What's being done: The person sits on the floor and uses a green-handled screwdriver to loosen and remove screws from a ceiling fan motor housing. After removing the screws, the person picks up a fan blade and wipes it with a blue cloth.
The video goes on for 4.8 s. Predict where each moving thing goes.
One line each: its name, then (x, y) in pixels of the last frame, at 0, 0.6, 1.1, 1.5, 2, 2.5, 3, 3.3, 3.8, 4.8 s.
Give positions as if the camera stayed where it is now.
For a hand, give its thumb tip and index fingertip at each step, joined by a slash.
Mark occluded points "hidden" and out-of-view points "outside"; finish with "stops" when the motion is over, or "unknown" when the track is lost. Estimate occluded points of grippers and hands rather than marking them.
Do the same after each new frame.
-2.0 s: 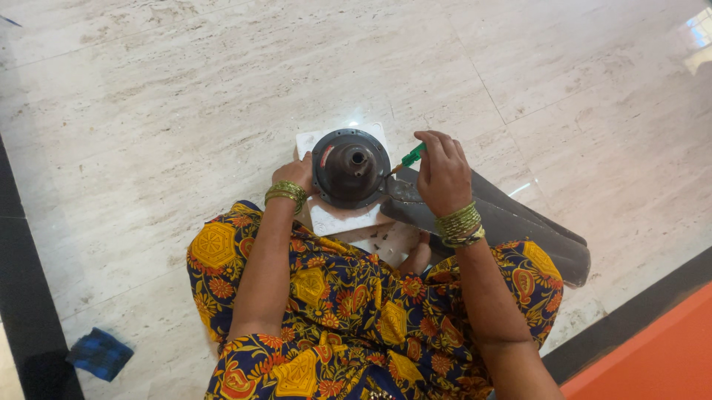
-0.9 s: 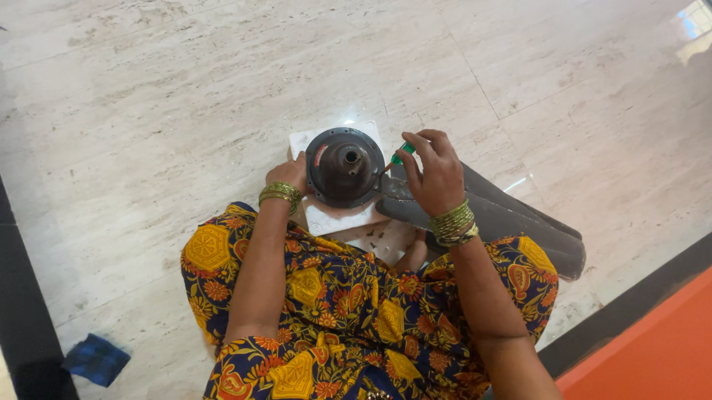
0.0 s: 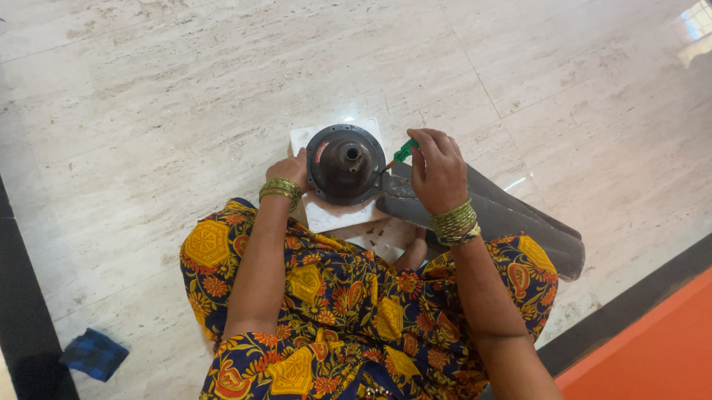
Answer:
green-handled screwdriver: (400, 156) (400, 155) (399, 157) (398, 154) (398, 158) (401, 156) (422, 157) (427, 154) (416, 162) (395, 168)
small dark screw: (379, 173) (381, 172) (379, 173) (380, 173) (381, 173) (380, 173) (390, 187) (385, 191) (376, 198) hidden
left hand: (314, 188)/(301, 148) (312, 185)/(301, 147) (308, 181)/(301, 146) (311, 184)/(303, 147) (315, 185)/(303, 147) (315, 186)/(303, 148) (314, 185)/(302, 147) (311, 181)/(304, 168) (372, 211)/(375, 211) (352, 217)/(349, 214)
right hand: (413, 147)/(410, 130) (405, 149)/(408, 136) (409, 146)/(408, 137) (414, 149)/(404, 129) (405, 150)/(405, 141) (411, 148)/(407, 131) (448, 136)/(439, 118) (457, 130)/(448, 114) (443, 136)/(435, 118) (394, 160)/(398, 149)

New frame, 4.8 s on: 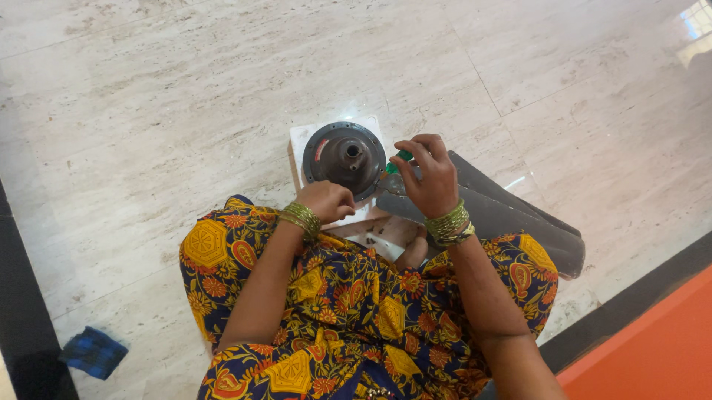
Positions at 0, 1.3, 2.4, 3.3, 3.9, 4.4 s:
left hand: (352, 214)/(349, 211) (345, 220)/(340, 207) (389, 180)/(391, 159) (317, 183)/(300, 159) stops
right hand: (394, 157)/(399, 145) (393, 157)/(397, 144) (389, 172)/(395, 153) (401, 162)/(401, 148) (406, 160)/(404, 145) (407, 165)/(401, 143)

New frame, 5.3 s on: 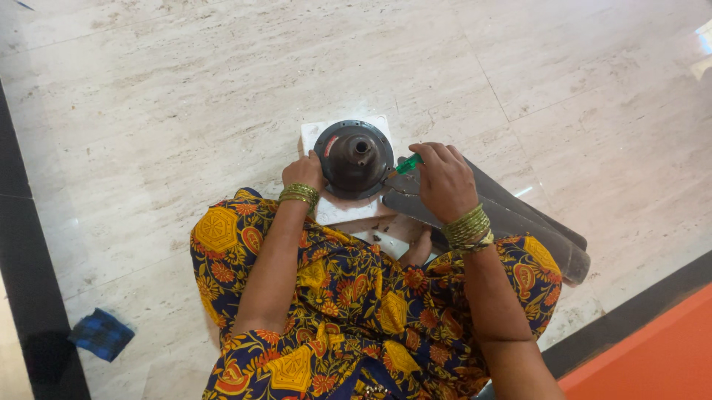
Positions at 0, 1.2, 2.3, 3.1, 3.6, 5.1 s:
right hand: (421, 163)/(413, 148) (421, 160)/(407, 149) (422, 154)/(421, 140) (410, 170)/(392, 158) (408, 161)/(400, 143) (427, 155)/(425, 144)

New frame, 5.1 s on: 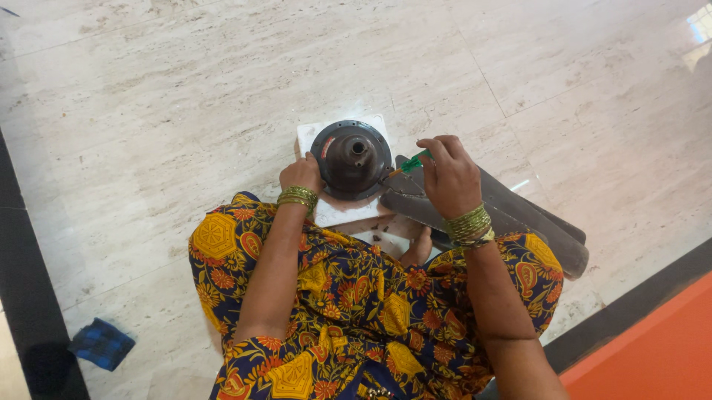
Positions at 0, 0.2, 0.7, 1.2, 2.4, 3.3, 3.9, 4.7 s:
right hand: (425, 156)/(422, 145) (429, 159)/(419, 147) (428, 157)/(424, 138) (429, 160)/(425, 140) (427, 159)/(428, 137) (432, 156)/(432, 134) (424, 157)/(422, 133) (427, 156)/(424, 143)

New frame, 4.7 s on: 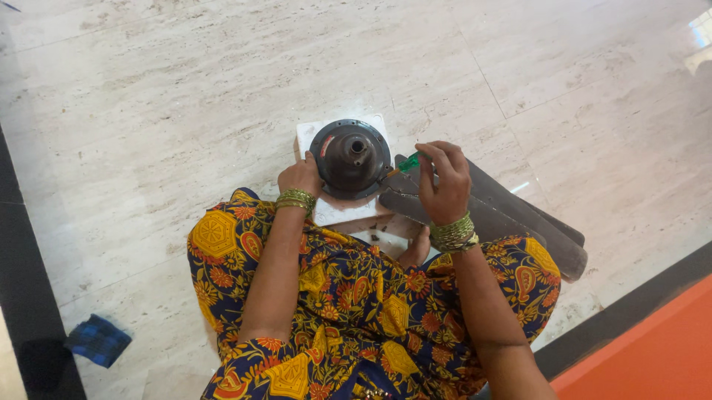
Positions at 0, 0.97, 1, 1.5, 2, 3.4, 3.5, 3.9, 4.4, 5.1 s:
green-handled screwdriver: (407, 166) (407, 169) (407, 170) (410, 173) (411, 171) (414, 155) (413, 155) (387, 181) (338, 159) (335, 162)
left hand: (321, 179)/(305, 150) outside/(540, 384) outside unknown
right hand: (423, 157)/(421, 143) (421, 163)/(418, 146) (421, 163)/(418, 147) (418, 168)/(416, 151) (421, 164)/(422, 146) (423, 163)/(420, 134) (424, 169)/(420, 138) (395, 190)/(393, 159) (379, 180)/(386, 176) (375, 222)/(374, 217)

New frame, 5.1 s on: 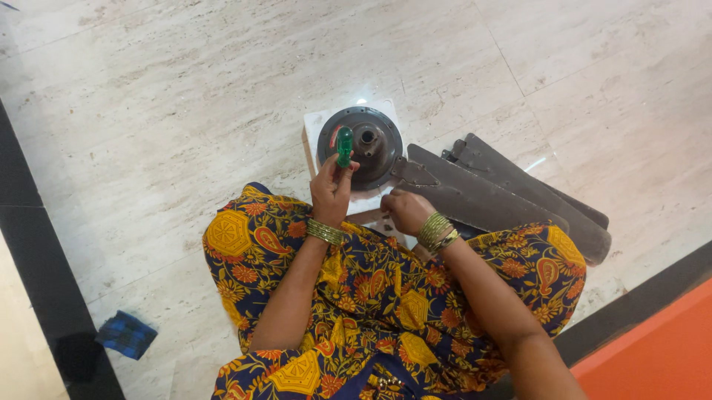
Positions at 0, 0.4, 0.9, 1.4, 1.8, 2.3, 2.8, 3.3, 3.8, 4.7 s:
green-handled screwdriver: (344, 156) (348, 159) (356, 165) (397, 197) (391, 227) (398, 233) (446, 370) stops
dark brown fan blade with gold ornament: (487, 202) (494, 212) (497, 220) (545, 226) (548, 228) (594, 229) outside hidden (390, 354) (454, 329)
left hand: (349, 167)/(350, 154) (349, 167)/(350, 156) (353, 170)/(355, 161) (378, 198)/(377, 192) (376, 227)/(371, 225) (381, 218)/(381, 217) (409, 327)/(389, 269) (340, 328)/(346, 316) (257, 294)/(261, 314) (260, 272)/(271, 282)
right hand: (387, 212)/(386, 207) (406, 201)/(415, 169) (415, 218)/(424, 156) (446, 205)/(473, 147) (448, 197)/(471, 148) (524, 163)/(514, 138) (458, 277)/(454, 256) (391, 355)/(375, 337) (554, 231)/(559, 221) (500, 250)/(500, 244)

